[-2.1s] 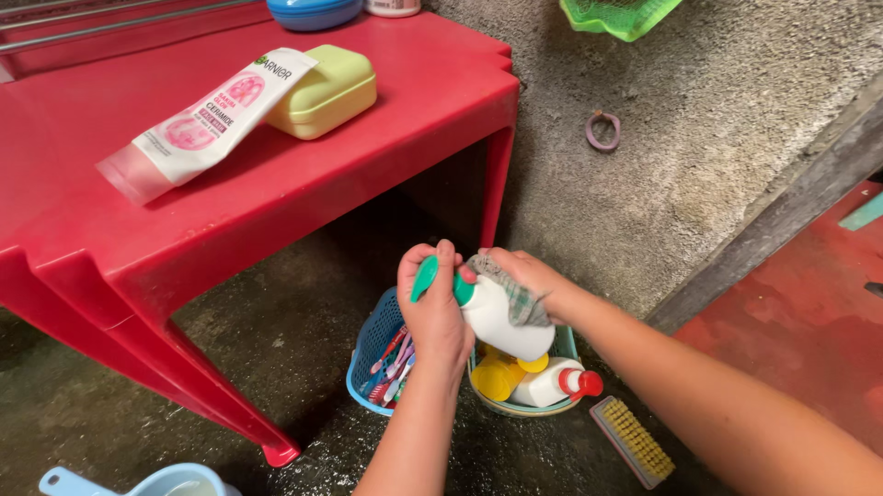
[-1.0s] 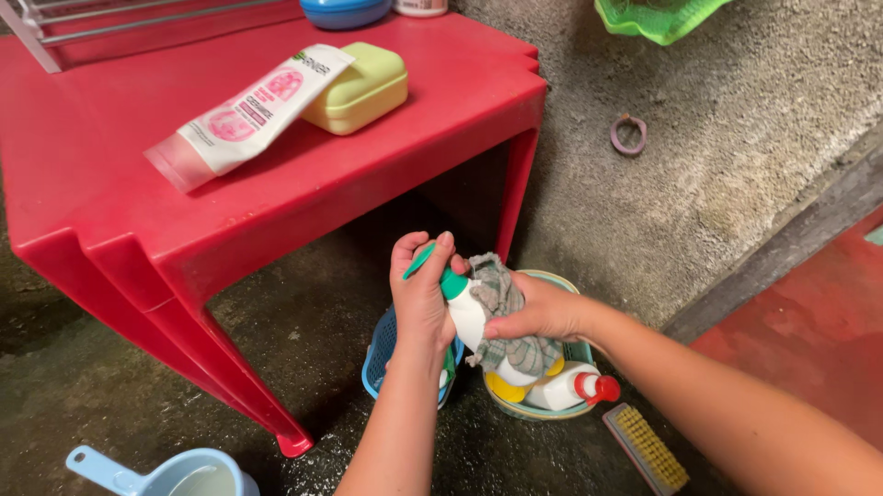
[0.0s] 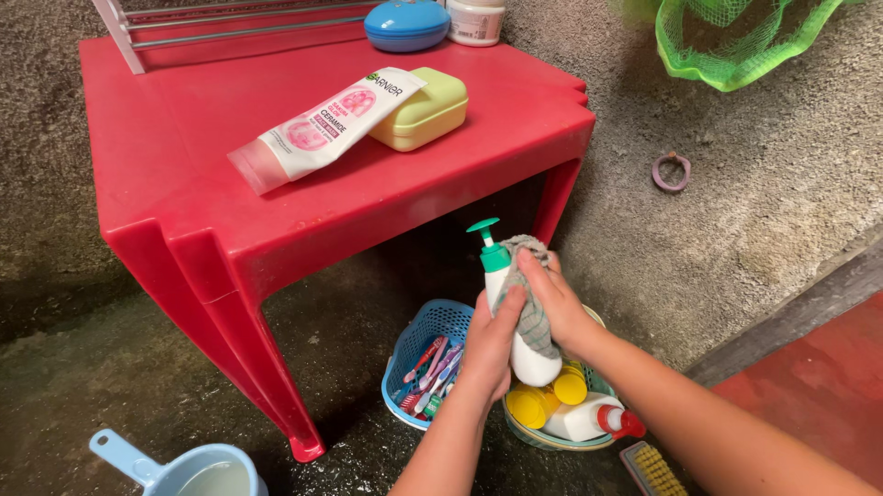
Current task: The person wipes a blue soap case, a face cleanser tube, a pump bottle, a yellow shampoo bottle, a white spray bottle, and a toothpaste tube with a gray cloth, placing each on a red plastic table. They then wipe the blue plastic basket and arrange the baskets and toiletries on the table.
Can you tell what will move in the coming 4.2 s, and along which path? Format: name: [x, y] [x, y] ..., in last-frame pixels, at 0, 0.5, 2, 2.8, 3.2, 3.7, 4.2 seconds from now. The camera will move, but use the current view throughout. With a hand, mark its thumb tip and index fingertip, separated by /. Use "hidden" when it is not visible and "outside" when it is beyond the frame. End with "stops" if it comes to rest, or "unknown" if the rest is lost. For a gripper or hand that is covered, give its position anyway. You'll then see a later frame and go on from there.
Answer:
white bottle with green pump: [516, 314] [472, 291] [465, 309] [520, 335] [520, 325] [522, 327] [520, 335]
gray checked cloth: [533, 296] [483, 317] [527, 307] [525, 276] [582, 257] [546, 284] [578, 283]
left hand: [512, 288]/[516, 273] [422, 273]/[477, 268] [449, 283]/[445, 272] [532, 319]/[524, 296] [541, 328]/[525, 283] [544, 336]/[530, 299] [542, 342]/[532, 299]
right hand: [528, 254]/[512, 258] [492, 329]/[488, 279] [542, 283]/[531, 279] [529, 295]/[537, 254] [597, 248]/[603, 216] [541, 261]/[537, 252] [602, 223]/[586, 220]

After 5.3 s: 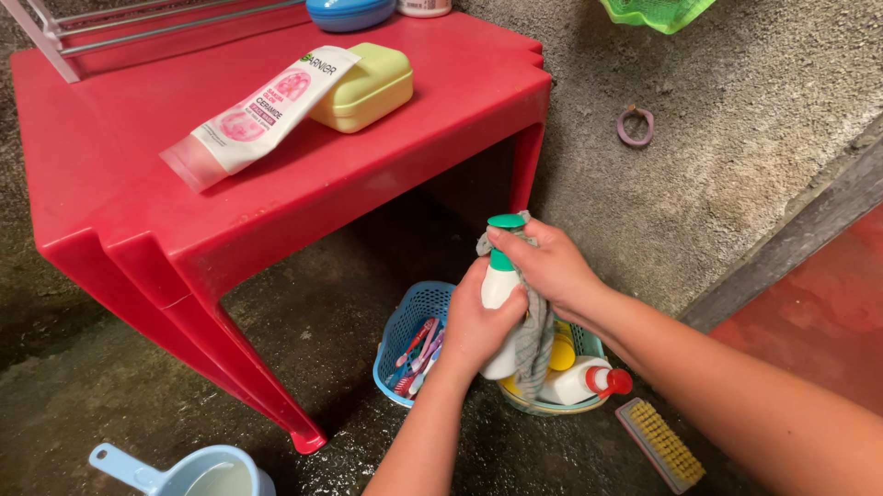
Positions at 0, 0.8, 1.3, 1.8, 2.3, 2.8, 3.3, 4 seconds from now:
white bottle with green pump: [499, 300] [452, 304] [442, 283] [453, 286] [469, 293] [450, 263] [451, 277] [440, 279]
gray checked cloth: [531, 314] [535, 247] [459, 290] [470, 274] [489, 289] [485, 277] [471, 268] [459, 286]
left hand: [522, 290]/[507, 264] [416, 263]/[429, 258] [428, 249]/[444, 236] [438, 250]/[451, 242] [444, 252]/[466, 241] [406, 242]/[417, 236] [433, 250]/[463, 240] [423, 247]/[448, 248]
right hand: [494, 236]/[486, 243] [552, 172]/[548, 148] [461, 291]/[454, 252] [467, 285]/[472, 255] [486, 241]/[464, 246] [458, 304]/[491, 251] [460, 270]/[471, 240] [454, 278]/[453, 260]

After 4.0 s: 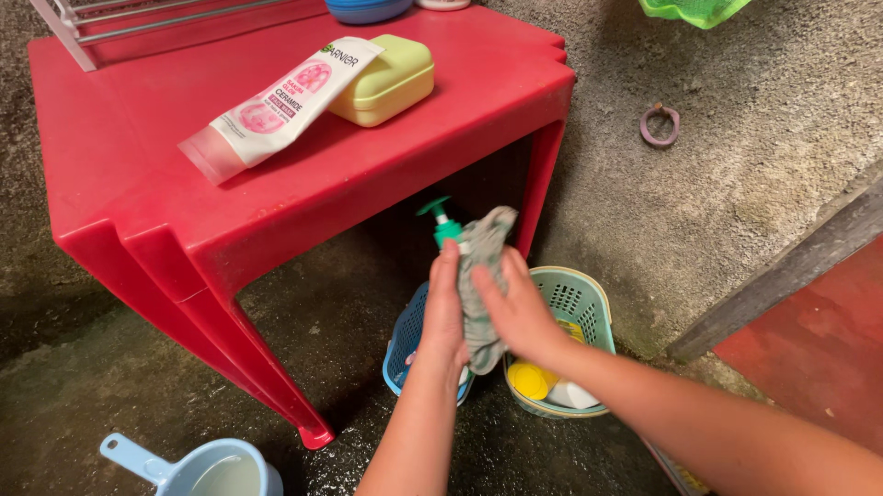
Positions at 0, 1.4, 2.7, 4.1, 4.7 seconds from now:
white bottle with green pump: [462, 276] [463, 284] [511, 274] outside [465, 10]
gray checked cloth: [481, 284] [498, 279] [530, 248] [576, 109] [561, 125]
left hand: [446, 243]/[470, 244] [438, 246]/[448, 231] [515, 237]/[509, 214] [498, 32]/outside [562, 189]/[561, 136]
right hand: [478, 275]/[476, 257] [506, 250]/[477, 259] [532, 206]/[516, 196] [582, 110]/[617, 58] [556, 146]/[574, 97]

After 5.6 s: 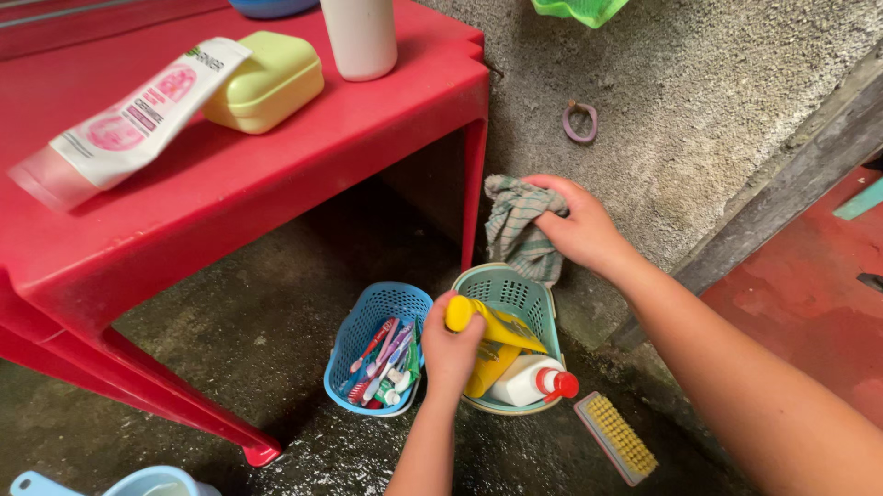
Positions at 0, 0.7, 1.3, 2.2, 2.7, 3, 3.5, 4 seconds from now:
gray checked cloth: [521, 225] [445, 252] [374, 285] [480, 243] [401, 317] [448, 237] [396, 321] [452, 269]
yellow squeeze tube: [494, 325] [399, 275] [430, 269] [433, 291] [436, 255] [434, 284] [431, 259] [444, 288]
left hand: [479, 314]/[455, 291] [335, 279]/[346, 271] [350, 281]/[365, 268] [389, 291]/[403, 276] [377, 287]/[407, 270] [400, 303]/[426, 271] [359, 280]/[418, 263] [427, 304]/[431, 251]
right hand: [533, 214]/[524, 186] [462, 268]/[455, 242] [390, 318]/[352, 279] [489, 258]/[466, 229] [398, 361]/[367, 320] [451, 246]/[424, 215] [393, 357]/[367, 328] [452, 249]/[439, 208]

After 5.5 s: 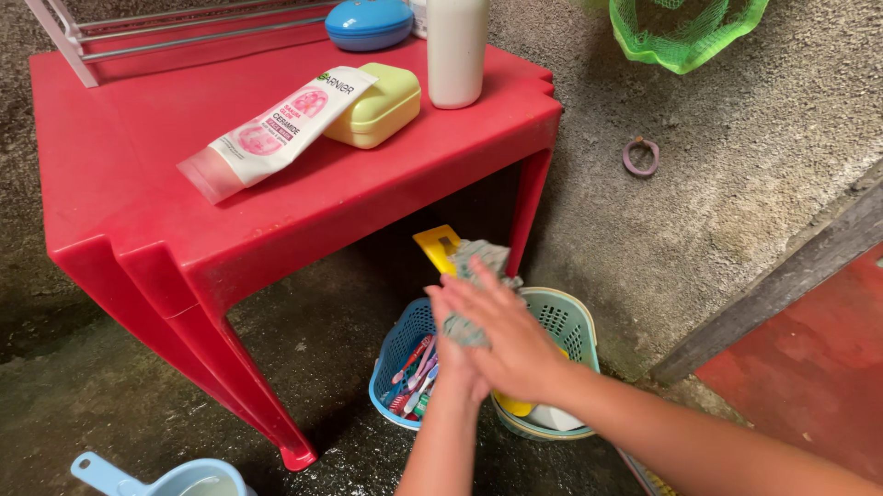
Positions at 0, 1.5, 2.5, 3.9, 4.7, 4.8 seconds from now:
gray checked cloth: [476, 282] [540, 251] [518, 267] [507, 272] [435, 317] [441, 331]
yellow squeeze tube: [453, 276] outside [393, 22] [382, 50] stops
yellow shampoo bottle: [520, 400] [520, 400] [520, 400] [489, 325] [441, 303] [423, 297]
white and pink Garnier cleanser tube: [277, 131] [277, 131] [215, 179] [203, 182] stops
pale yellow soap case: [377, 106] [377, 106] [324, 87] stops
left hand: [435, 286]/[483, 269] outside [412, 84]/outside [423, 270]/[464, 254] [388, 260]/[421, 249] [369, 265]/[395, 250]
right hand: [477, 345]/[452, 285] [579, 189]/[562, 188] [536, 210]/[530, 200] [514, 295]/[506, 241] [450, 330]/[440, 291] [449, 349]/[433, 319]

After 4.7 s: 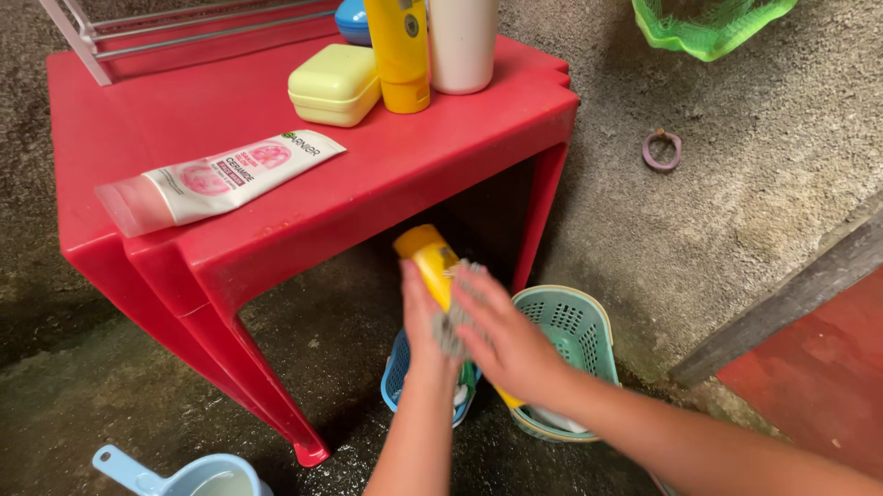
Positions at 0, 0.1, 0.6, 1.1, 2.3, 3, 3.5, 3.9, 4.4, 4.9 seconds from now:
gray checked cloth: [453, 320] [458, 334] [556, 237] [455, 325] [541, 249] [544, 264] [555, 249] [515, 267] [514, 337] [488, 343]
yellow shampoo bottle: [458, 306] [440, 300] [475, 344] [497, 346] [498, 338] [506, 328] [514, 336] [526, 343] [454, 302] [479, 285]
left hand: [405, 261]/[438, 250] [385, 266]/[411, 251] [414, 293]/[458, 286] [430, 279]/[469, 260] [530, 324]/[499, 269] [532, 326]/[507, 266] [526, 316]/[510, 270] [482, 275]/[487, 251] [401, 272]/[406, 262] [439, 268]/[485, 256]
right hand: [467, 334]/[458, 293] [466, 353]/[450, 322] [575, 206]/[593, 164] [460, 317]/[435, 280] [557, 233]/[542, 213] [550, 230]/[539, 220] [560, 219]/[559, 199] [508, 271]/[511, 220] [495, 361]/[500, 298] [480, 355]/[466, 312]

